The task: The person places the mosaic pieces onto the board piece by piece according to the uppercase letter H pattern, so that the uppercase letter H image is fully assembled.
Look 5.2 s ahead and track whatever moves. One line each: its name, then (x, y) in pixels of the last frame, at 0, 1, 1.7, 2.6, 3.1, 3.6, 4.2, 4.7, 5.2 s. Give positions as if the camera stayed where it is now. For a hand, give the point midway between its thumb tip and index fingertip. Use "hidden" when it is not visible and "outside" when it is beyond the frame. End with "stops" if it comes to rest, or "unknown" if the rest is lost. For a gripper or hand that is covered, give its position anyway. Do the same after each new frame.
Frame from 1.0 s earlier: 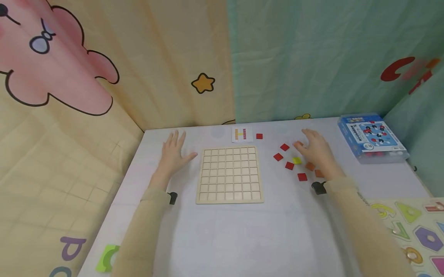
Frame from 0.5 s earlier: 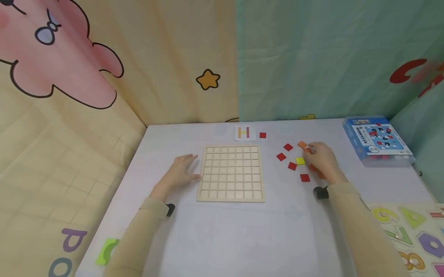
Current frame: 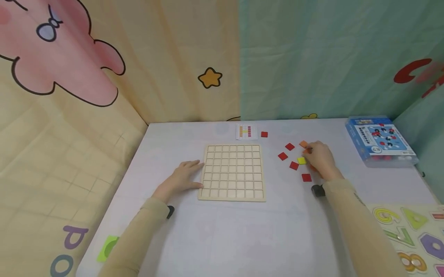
orange square tile: (309, 151) (256, 149) (221, 152) stops
right hand: (305, 152) (253, 149) (218, 152) (221, 151) (284, 155) (322, 166) (326, 174) stops

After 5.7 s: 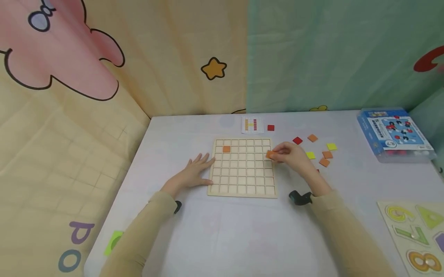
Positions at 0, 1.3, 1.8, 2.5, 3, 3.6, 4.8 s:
orange square tile: (271, 155) (226, 157) stops
right hand: (270, 155) (226, 158) (245, 150) (327, 156) (326, 163) (327, 165) (323, 164)

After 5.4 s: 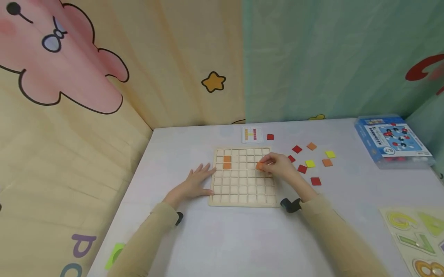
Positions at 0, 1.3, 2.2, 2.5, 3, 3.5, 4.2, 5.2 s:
orange square tile: (260, 166) (226, 173) stops
orange square tile: (327, 162) (327, 162) (327, 162) (327, 162) (326, 162) (326, 162) (313, 161) (227, 180)
right hand: (259, 165) (225, 173) (284, 156) (317, 155) (330, 159) (328, 165) (314, 164) (226, 179)

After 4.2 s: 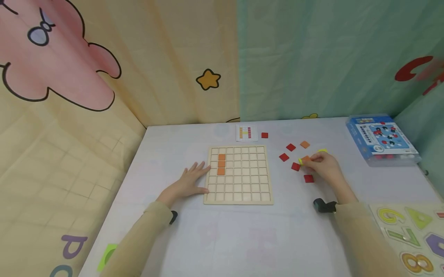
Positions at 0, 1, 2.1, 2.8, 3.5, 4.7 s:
orange square tile: (306, 159) (222, 178) stops
orange square tile: (305, 145) (305, 145) (305, 145) (305, 144) (304, 143) (271, 148)
right hand: (307, 162) (221, 177) (223, 176) unknown

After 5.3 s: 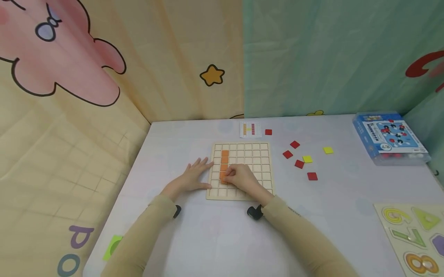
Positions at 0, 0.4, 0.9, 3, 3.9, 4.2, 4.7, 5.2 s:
yellow square tile: (307, 159) (307, 159) (307, 159) hidden (234, 165) (233, 167) stops

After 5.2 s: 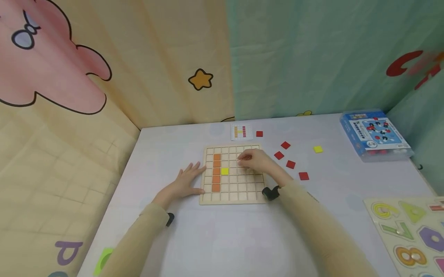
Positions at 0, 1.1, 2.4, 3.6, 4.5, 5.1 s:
yellow square tile: (318, 149) (317, 150) (260, 157) (233, 170) stops
right hand: (238, 161) (321, 148) (260, 156) (231, 170) (278, 161) (300, 173)

